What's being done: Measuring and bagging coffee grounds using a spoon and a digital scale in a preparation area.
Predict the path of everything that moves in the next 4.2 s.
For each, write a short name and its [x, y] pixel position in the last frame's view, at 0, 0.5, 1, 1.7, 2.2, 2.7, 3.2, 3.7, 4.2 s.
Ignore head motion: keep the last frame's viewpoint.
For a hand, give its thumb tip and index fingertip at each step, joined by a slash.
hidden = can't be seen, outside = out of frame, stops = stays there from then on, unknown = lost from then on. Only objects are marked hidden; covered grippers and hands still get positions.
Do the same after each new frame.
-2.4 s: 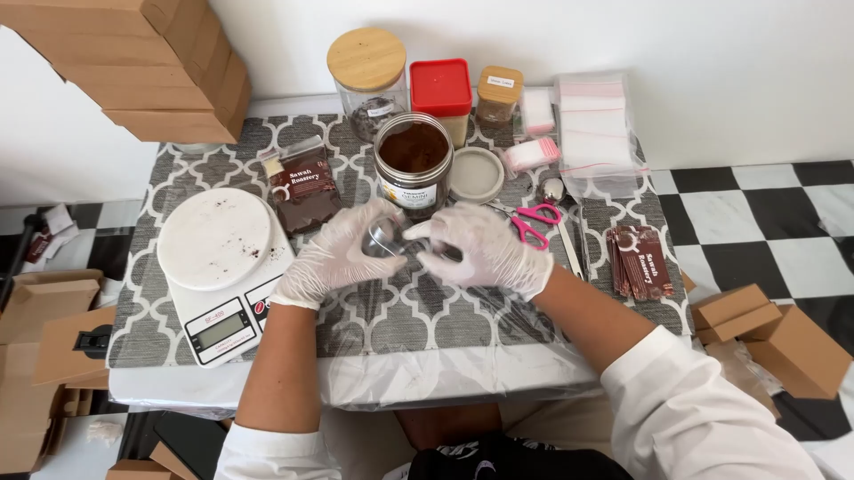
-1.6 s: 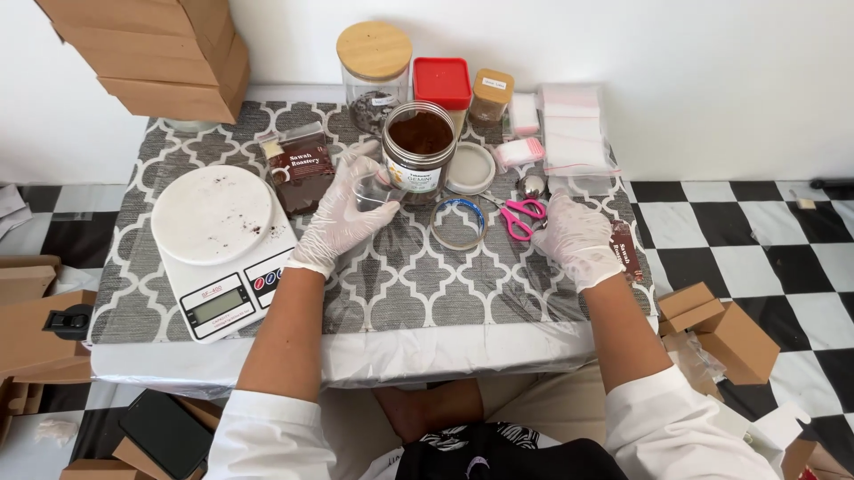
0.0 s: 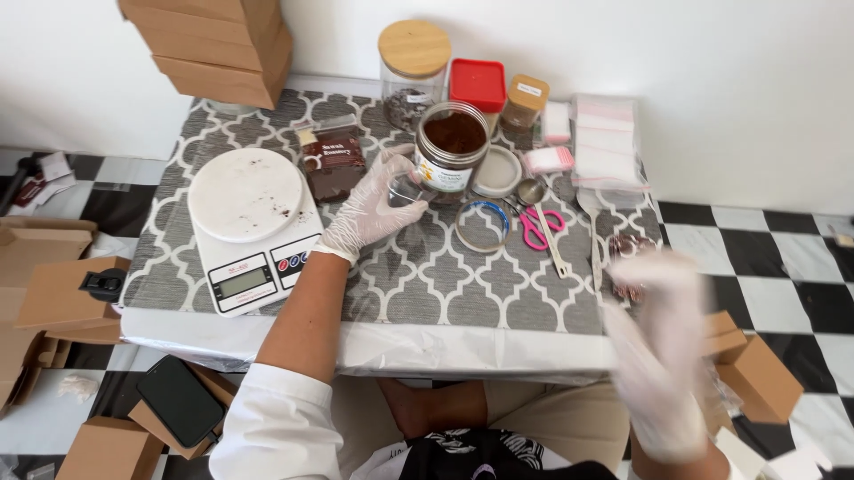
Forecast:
small clear plastic bag: [403, 193] [411, 192] [400, 173] [397, 183] [397, 179] [405, 169] [406, 166] [404, 164] [395, 164]
long-handled metal spoon: [544, 227] [544, 227] [547, 218] [589, 141] [495, 111] [479, 111] [490, 108] [511, 74] [443, 114]
left hand: [424, 206]/[416, 182] [426, 204]/[419, 183] [425, 190]/[415, 161] [421, 191]/[413, 168] [431, 182]/[423, 164] [436, 184]/[416, 137] [434, 190]/[413, 128] [438, 185]/[414, 130] [431, 177]/[405, 122]
right hand: [603, 313]/[604, 281] [612, 413]/[664, 439] [549, 251]/[566, 238] [632, 117]/[624, 114] [505, 85]/[506, 89] [481, 93]/[480, 92] [504, 72]/[496, 83] [556, 27]/[542, 36] [468, 75]/[455, 87]

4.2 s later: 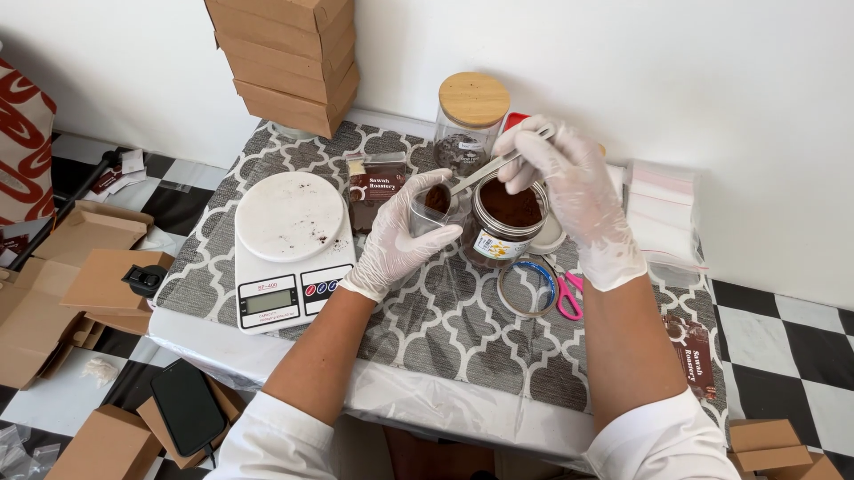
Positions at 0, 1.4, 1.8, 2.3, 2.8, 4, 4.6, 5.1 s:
long-handled metal spoon: [486, 171] [569, 144] [540, 180] [508, 168] [536, 168] [489, 173] [467, 211] [536, 144]
right hand: [516, 137]/[502, 147] [612, 104]/[587, 123] [542, 127]/[541, 147] [521, 132]/[517, 148] [567, 117]/[550, 139] [520, 133]/[502, 147] [482, 205]/[467, 205] [582, 106]/[557, 123]

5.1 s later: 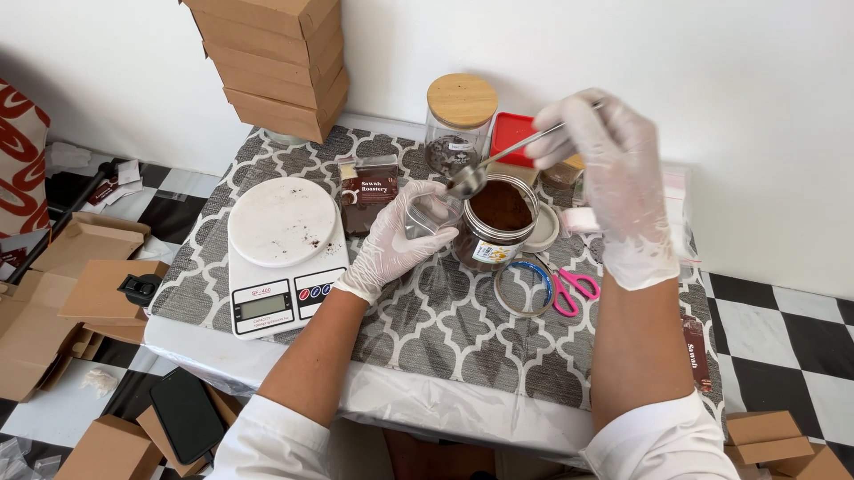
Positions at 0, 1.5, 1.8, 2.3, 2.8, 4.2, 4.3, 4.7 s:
long-handled metal spoon: [520, 144] [528, 168] [544, 157] [491, 163] [454, 207] [542, 171] [533, 178] [501, 186]
right hand: [563, 105]/[540, 123] [552, 116]/[537, 141] [581, 100]/[560, 122] [530, 118]/[507, 133] [474, 210]/[464, 211] [571, 106]/[559, 135] [540, 119]/[538, 149] [501, 148]/[504, 171]

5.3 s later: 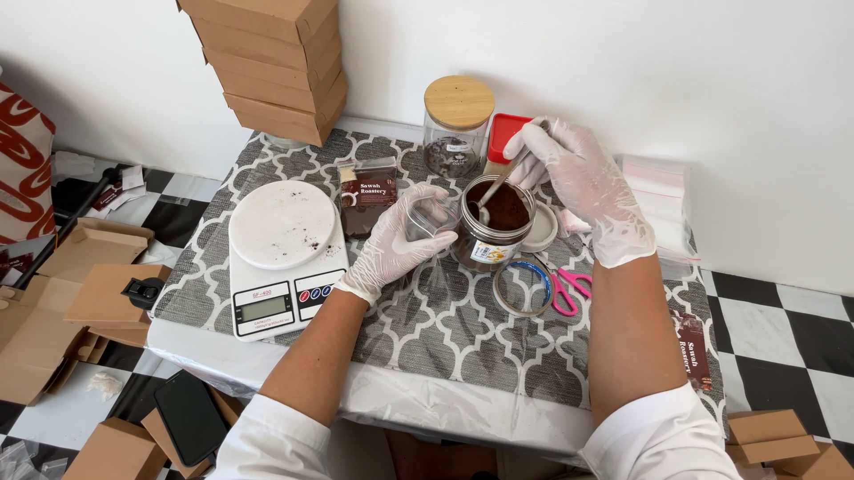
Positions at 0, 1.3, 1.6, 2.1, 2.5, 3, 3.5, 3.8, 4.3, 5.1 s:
small clear plastic bag: [430, 219] [428, 220] [426, 223] [428, 221] [429, 219] [455, 186] [436, 202] [438, 209] stops
long-handled metal spoon: [502, 179] [466, 178] [452, 209] [462, 192] [468, 182] [500, 174] [473, 187] [473, 189] [560, 152] [498, 188]
left hand: [453, 238]/[439, 192] [456, 234]/[442, 186] [455, 237]/[443, 188] [456, 235]/[442, 185] [454, 235]/[441, 188] [492, 208]/[466, 150] [464, 233]/[460, 174] [469, 238]/[466, 183] [465, 242]/[468, 185] [463, 249]/[466, 180]
right hand: [518, 130]/[509, 150] [488, 148]/[471, 165] [463, 218]/[453, 214] [490, 172]/[471, 179] [494, 161]/[475, 169] [517, 171]/[508, 168] [486, 182]/[483, 176] [491, 175]/[484, 177] [592, 108]/[570, 129] [505, 142]/[502, 164]

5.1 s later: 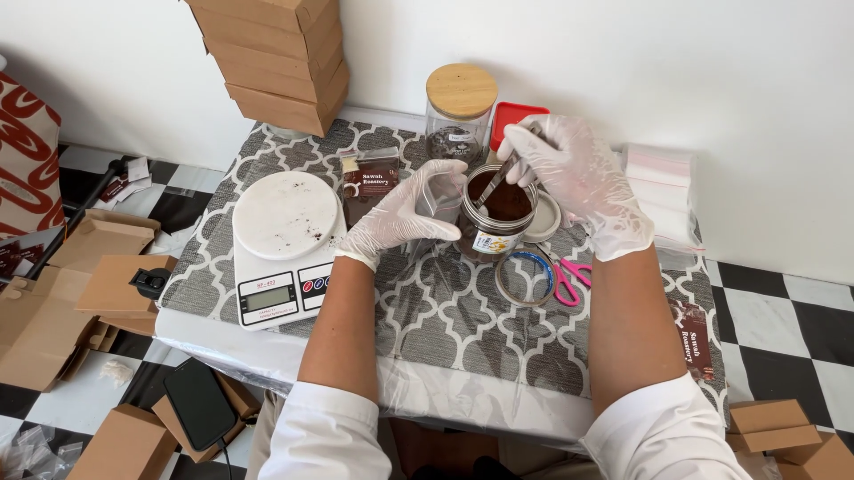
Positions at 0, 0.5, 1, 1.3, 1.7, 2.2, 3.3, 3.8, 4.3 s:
long-handled metal spoon: [499, 177] [546, 139] [497, 144] [480, 162] [480, 169] [493, 182] [510, 159] [506, 161] [547, 138]
left hand: [464, 239]/[467, 170] [461, 227]/[461, 184] [459, 227]/[443, 162] [464, 227]/[460, 167] [474, 228]/[468, 165] [483, 238]/[475, 167] [485, 233]/[479, 166] [484, 231]/[479, 168] [482, 234]/[478, 173]
right hand: [505, 131]/[503, 154] [585, 82]/[566, 113] [535, 95]/[515, 120] [500, 140]/[497, 143] [503, 160]/[497, 157] [521, 161]/[512, 155] [509, 128]/[519, 135] [516, 131]/[512, 143] [588, 92]/[565, 113]

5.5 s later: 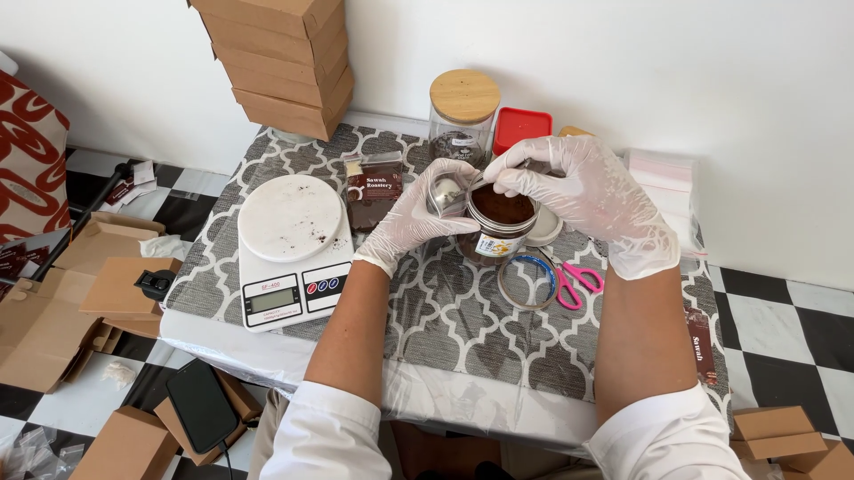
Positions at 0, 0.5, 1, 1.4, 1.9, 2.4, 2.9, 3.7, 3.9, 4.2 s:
long-handled metal spoon: [480, 183] [507, 148] [531, 165] [498, 168] [534, 154] [508, 145] [484, 176] [532, 170] [522, 165] [506, 164]
right hand: [496, 171]/[492, 171] [549, 107]/[524, 124] [545, 107]/[543, 137] [513, 121]/[513, 143] [570, 99]/[548, 127] [539, 113]/[525, 128] [513, 168]/[496, 173] [535, 117]/[544, 139] [522, 123]/[534, 138] [507, 129]/[518, 141]

